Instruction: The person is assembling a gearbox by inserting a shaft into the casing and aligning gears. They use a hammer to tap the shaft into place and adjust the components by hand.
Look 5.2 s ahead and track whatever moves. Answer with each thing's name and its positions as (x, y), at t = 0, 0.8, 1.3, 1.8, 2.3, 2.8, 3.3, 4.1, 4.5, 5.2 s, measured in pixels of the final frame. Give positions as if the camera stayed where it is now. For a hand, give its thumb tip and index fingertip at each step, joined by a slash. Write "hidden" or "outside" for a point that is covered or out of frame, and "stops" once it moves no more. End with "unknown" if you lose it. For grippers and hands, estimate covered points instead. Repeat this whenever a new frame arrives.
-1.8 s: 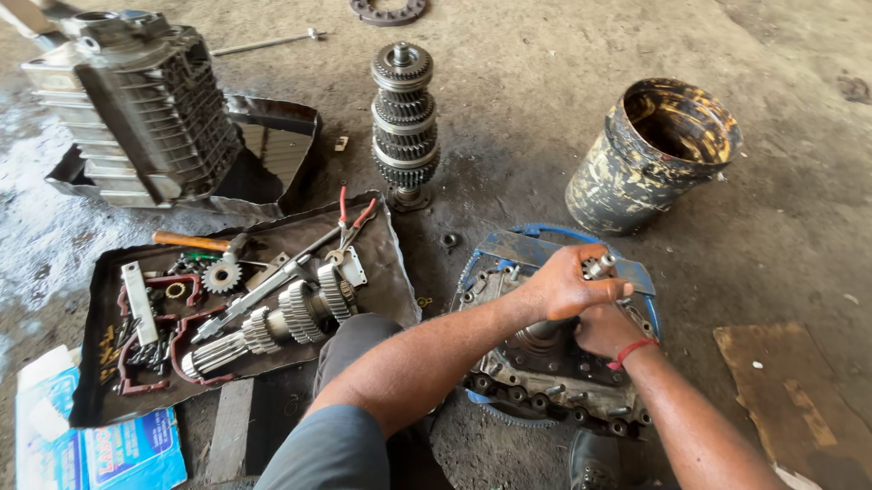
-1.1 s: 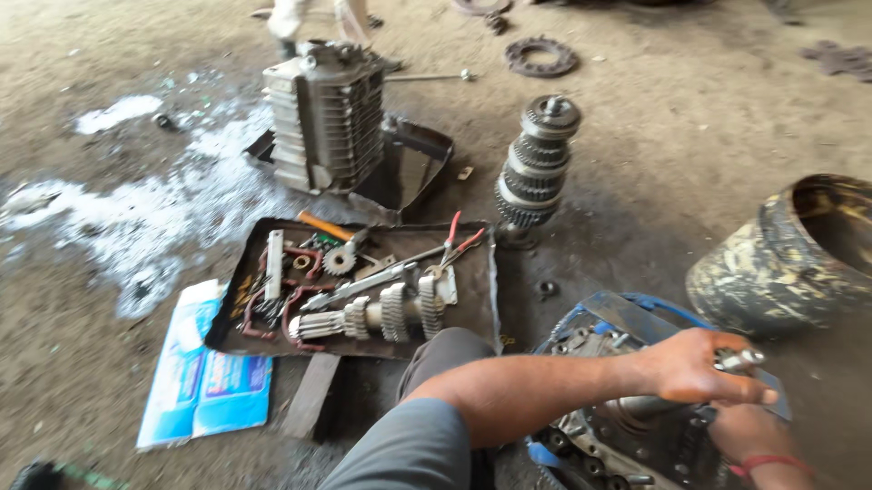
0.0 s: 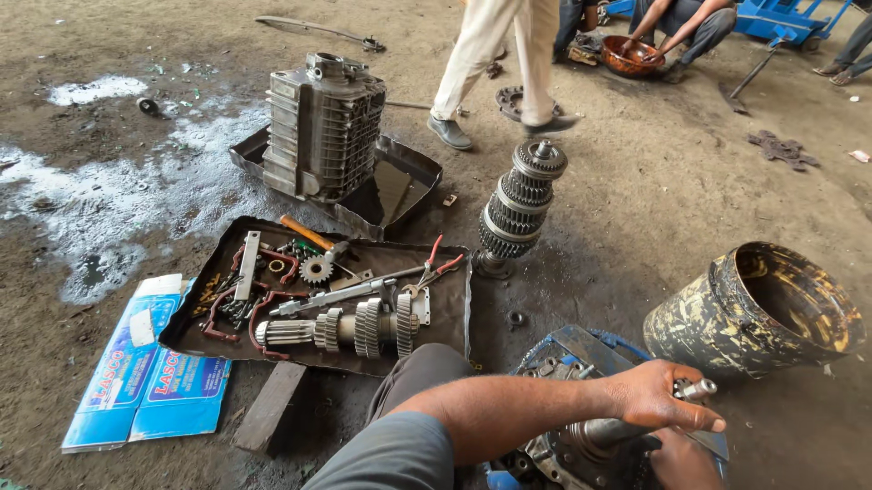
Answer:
gearbox cover with splined shaft: (599, 438) (612, 461) (611, 441) (653, 433) (662, 446) (661, 454) (669, 453) (626, 472) (614, 456) (638, 454)
left hand: (715, 427)/(691, 417) (734, 435)/(724, 425) (741, 440)/(721, 400) (741, 425)/(710, 402) (734, 421)/(707, 402) (729, 423)/(709, 404) (732, 431)/(713, 413) (724, 445)/(712, 423) (722, 445)/(706, 422) (725, 428)/(708, 408)
right hand: (652, 448)/(640, 420) (691, 476)/(683, 458) (656, 442)/(652, 423) (659, 436)/(654, 402) (664, 441)/(656, 424) (661, 434)/(655, 412) (650, 430)/(648, 404) (661, 446)/(657, 412) (659, 446)/(662, 409) (669, 444)/(660, 397)

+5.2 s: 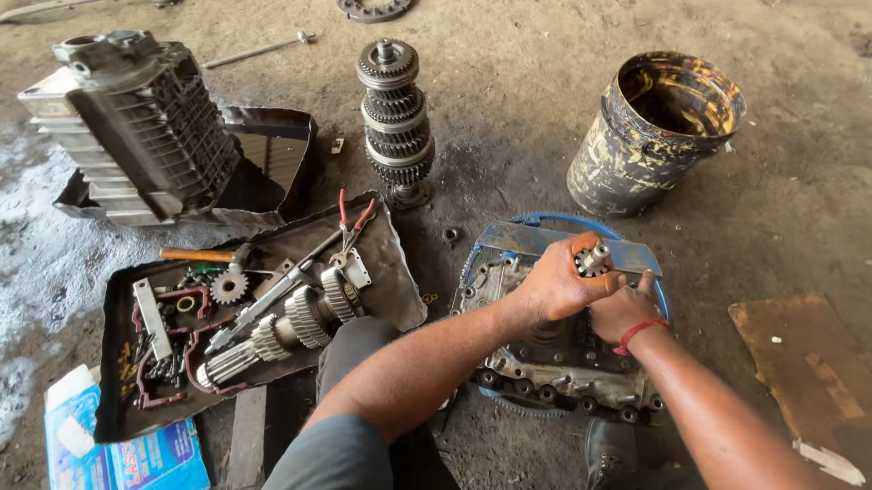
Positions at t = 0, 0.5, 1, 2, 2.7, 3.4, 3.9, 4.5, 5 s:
gearbox cover with splined shaft: (559, 338) (555, 327) (556, 320) (561, 327) (559, 332) (555, 330) (559, 321) (560, 320) (551, 341)
flat metal scraper blade: hidden hidden hidden (649, 291) hidden hidden (611, 293) (629, 298) hidden
right hand: (600, 304)/(582, 265) (604, 298)/(585, 258) (603, 303)/(582, 269) (661, 308)/(650, 291) (611, 312)/(595, 291) (595, 302)/(584, 300) (632, 307)/(612, 296) (641, 307)/(627, 296) (600, 303)/(597, 291)

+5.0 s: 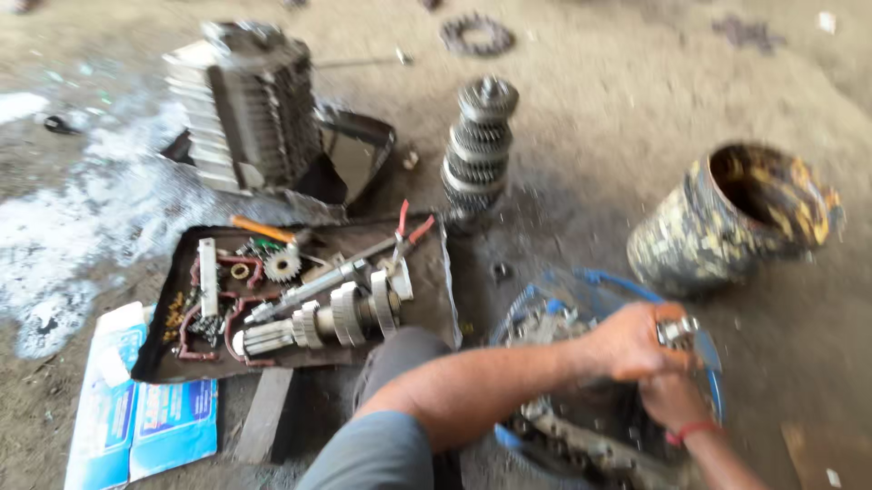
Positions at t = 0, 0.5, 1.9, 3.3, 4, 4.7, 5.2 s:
gearbox cover with splined shaft: (599, 397) (602, 409) (616, 378) (621, 383) (616, 382) (610, 396) (607, 387)
left hand: (690, 369)/(680, 348) (698, 374)/(686, 351) (683, 356)/(675, 332) (686, 354)/(670, 338) (689, 352)/(679, 334) (672, 350)/(665, 340) (675, 349)/(658, 337)
right hand: (644, 376)/(643, 364) (650, 397)/(651, 370) (644, 371)/(643, 362) (735, 359)/(744, 350) (647, 355)/(655, 343) (677, 371)/(674, 368) (653, 353)/(665, 360)

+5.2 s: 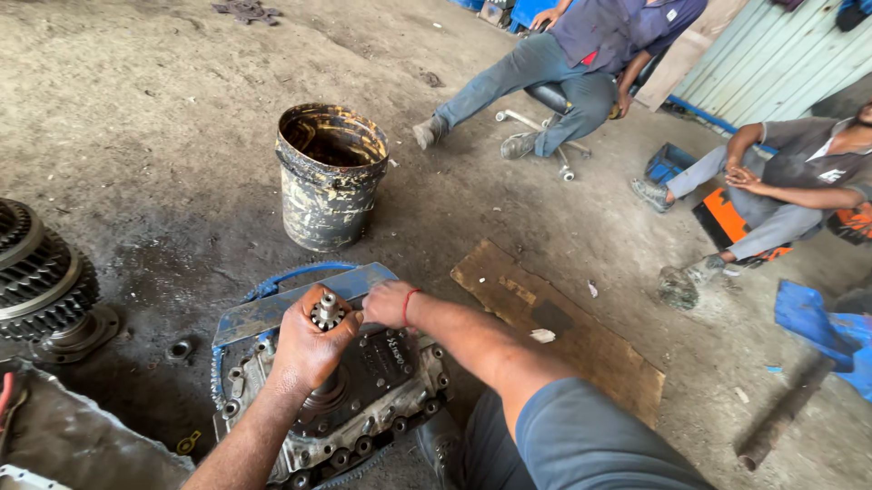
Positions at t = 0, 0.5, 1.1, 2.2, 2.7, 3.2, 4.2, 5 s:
gearbox cover with splined shaft: (334, 395) (329, 386) (335, 384) (330, 387) (332, 389) (326, 395) (327, 373) (331, 369)
flat metal scraper blade: hidden hidden (396, 294) hidden (403, 308) hidden hidden (412, 312)
left hand: (357, 316)/(340, 317) (358, 315)/(346, 303) (370, 307)/(348, 304) (370, 307)/(343, 304) (367, 309)/(349, 301) (356, 312)/(337, 305) (327, 294)/(312, 289) (346, 289)/(330, 289)
right hand: (364, 314)/(375, 311) (369, 314)/(373, 310) (402, 297)/(396, 285) (404, 303)/(403, 306) (421, 322)/(397, 313) (413, 332)/(412, 330) (409, 320)/(408, 319) (426, 333)/(405, 318)

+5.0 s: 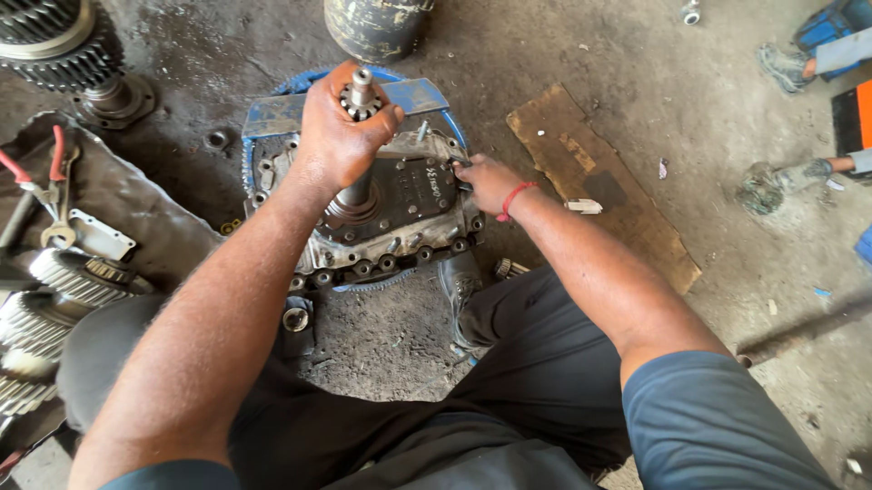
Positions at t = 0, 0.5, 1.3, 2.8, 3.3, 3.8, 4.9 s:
flat metal scraper blade: (461, 163) (431, 151) (440, 139) (437, 150) (446, 156) (455, 163) (448, 151)
right hand: (473, 189)/(452, 170) (460, 156)/(432, 153) (463, 149)/(438, 132) (465, 165)/(432, 149) (471, 169)/(446, 154) (487, 171)/(448, 156) (472, 160)/(442, 139)

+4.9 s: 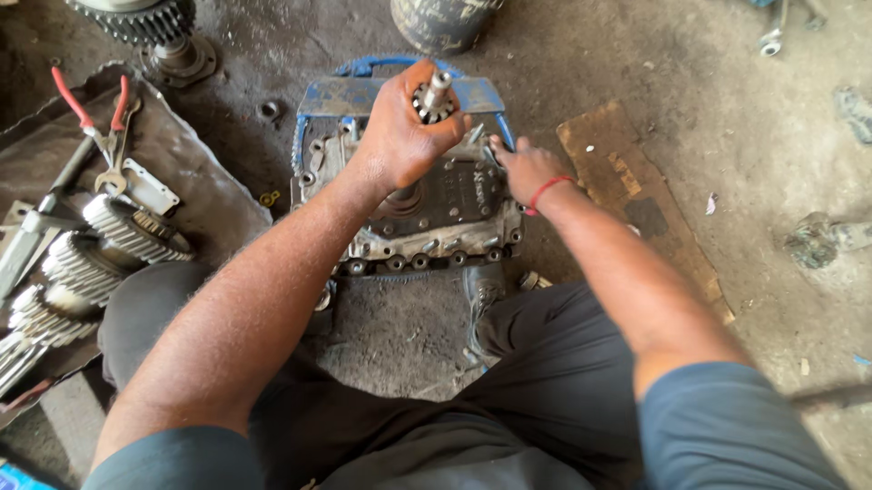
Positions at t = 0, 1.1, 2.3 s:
gearbox cover with splined shaft: (411, 199) (401, 192) (356, 185)
flat metal scraper blade: (495, 150) (487, 78) (421, 198)
left hand: (462, 121)/(441, 111) (472, 112)/(423, 99) (435, 56)/(412, 32)
right hand: (517, 162)/(490, 136) (490, 102)/(481, 91) (435, 219)/(421, 196)

